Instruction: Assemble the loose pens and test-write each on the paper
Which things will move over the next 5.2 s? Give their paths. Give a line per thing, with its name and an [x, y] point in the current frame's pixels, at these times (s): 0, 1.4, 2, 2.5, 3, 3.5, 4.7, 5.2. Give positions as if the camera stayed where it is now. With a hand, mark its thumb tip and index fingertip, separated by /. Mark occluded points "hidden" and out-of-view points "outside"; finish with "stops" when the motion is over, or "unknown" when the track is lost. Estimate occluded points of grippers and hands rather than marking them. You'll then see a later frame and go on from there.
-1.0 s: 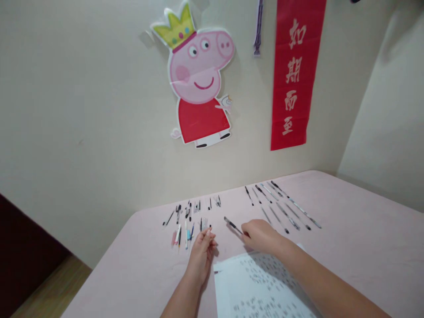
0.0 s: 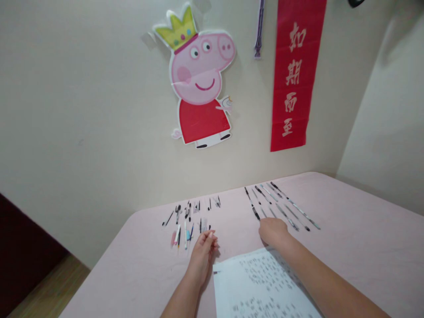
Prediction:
black ink refill: [219, 200] [219, 200] [219, 200] hidden hidden hidden [236, 226] hidden
left hand: [214, 233]/[214, 233] [219, 235]/[218, 235] [221, 236]/[222, 237] [222, 236]/[223, 238] [222, 237]/[224, 239] [226, 241]/[226, 242] stops

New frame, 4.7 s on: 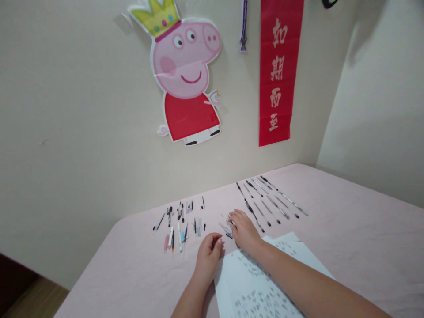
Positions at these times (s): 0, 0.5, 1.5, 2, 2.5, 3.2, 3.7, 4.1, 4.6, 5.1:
clear upper pen barrel: [225, 229] [225, 229] [222, 232] [212, 241] [211, 244] [208, 237] [210, 237] stops
left hand: [223, 238]/[223, 238] [223, 240]/[222, 240] [220, 238]/[220, 238] [210, 232]/[213, 238] [209, 232]/[211, 236] [212, 235]/[213, 233] [214, 237]/[214, 235] [214, 237]/[214, 235] [215, 236]/[215, 236] [212, 240]/[214, 237]
right hand: [237, 227]/[227, 224] [236, 230]/[227, 228] [229, 230]/[227, 232] [224, 231]/[218, 226] [226, 230]/[222, 218] [225, 226]/[220, 228] [223, 228]/[223, 231] [221, 227]/[219, 230] [221, 228]/[220, 231] [219, 229]/[216, 232]

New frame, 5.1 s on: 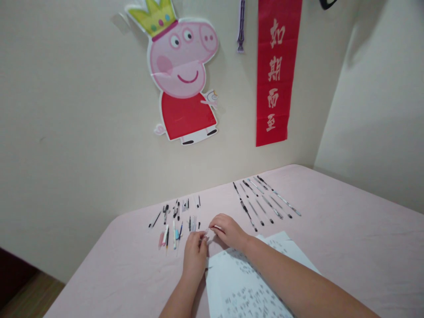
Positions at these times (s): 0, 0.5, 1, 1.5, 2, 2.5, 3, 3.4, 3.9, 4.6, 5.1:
small black pen plunger: [217, 227] [214, 228] [218, 235] [218, 234] [216, 227] [211, 225] [211, 228] [209, 232] [202, 240] stops
right hand: [212, 228]/[209, 231] [210, 230]/[210, 232] [215, 224]/[211, 227] [218, 236]/[217, 235] [216, 230]/[210, 229] [213, 225]/[210, 224] [210, 229]/[209, 229] [210, 228]/[210, 231] [220, 215]/[218, 220] [229, 221]/[228, 222] [230, 219]/[230, 222]

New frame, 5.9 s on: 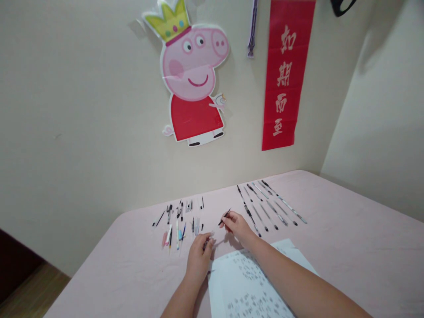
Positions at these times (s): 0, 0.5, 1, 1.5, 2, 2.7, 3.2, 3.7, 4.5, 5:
black ink refill: [225, 217] [215, 228] stops
translucent lower pen barrel: [225, 224] [225, 224] [225, 224] [226, 221] [227, 217] [226, 216] [224, 218] [223, 219] [227, 225] [225, 213]
right hand: [221, 218]/[222, 220] [215, 230]/[214, 232] [227, 221]/[222, 220] [227, 226]/[223, 227] [225, 218]/[224, 215] [224, 215]/[224, 215] [222, 218]/[222, 217] [220, 220]/[220, 219] [229, 225]/[229, 226] [228, 211]/[228, 211]

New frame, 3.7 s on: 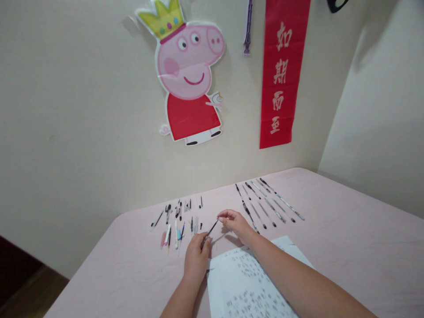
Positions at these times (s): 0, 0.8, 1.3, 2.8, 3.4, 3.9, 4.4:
translucent lower pen barrel: [221, 217] [225, 223] [223, 211] [217, 223] [214, 227] stops
right hand: [219, 219]/[218, 218] [228, 224]/[228, 224] [226, 210]/[226, 210] [217, 218]/[217, 220] [215, 222]/[215, 222] [216, 221]/[222, 228] [217, 220]/[217, 224]

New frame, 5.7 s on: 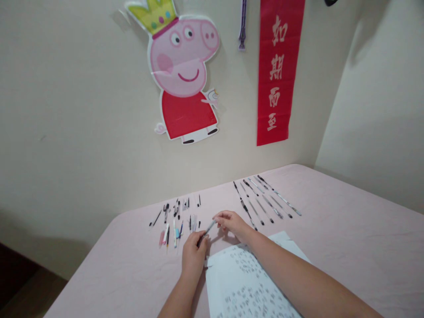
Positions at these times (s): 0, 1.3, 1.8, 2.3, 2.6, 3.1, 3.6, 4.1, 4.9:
clear upper pen barrel: [202, 237] [202, 237] [202, 237] [201, 237] [208, 236] [216, 242] [222, 241] [221, 242] [234, 212]
translucent lower pen barrel: [211, 226] [211, 226] [211, 226] [206, 220] [210, 220] [215, 222] [218, 223] [217, 224] [222, 212]
left hand: [207, 236]/[208, 233] [207, 236]/[208, 234] [207, 237]/[208, 235] [207, 234]/[207, 236] [211, 235]/[212, 238] [215, 238]/[219, 242] [224, 251]/[225, 237] [223, 252]/[225, 242] [227, 262]/[229, 261]
right hand: [214, 219]/[213, 219] [214, 219]/[210, 219] [214, 218]/[210, 221] [215, 219]/[211, 204] [214, 232]/[201, 220] [217, 230]/[207, 222] [221, 228]/[210, 222] [221, 230]/[209, 224] [220, 212]/[217, 212]

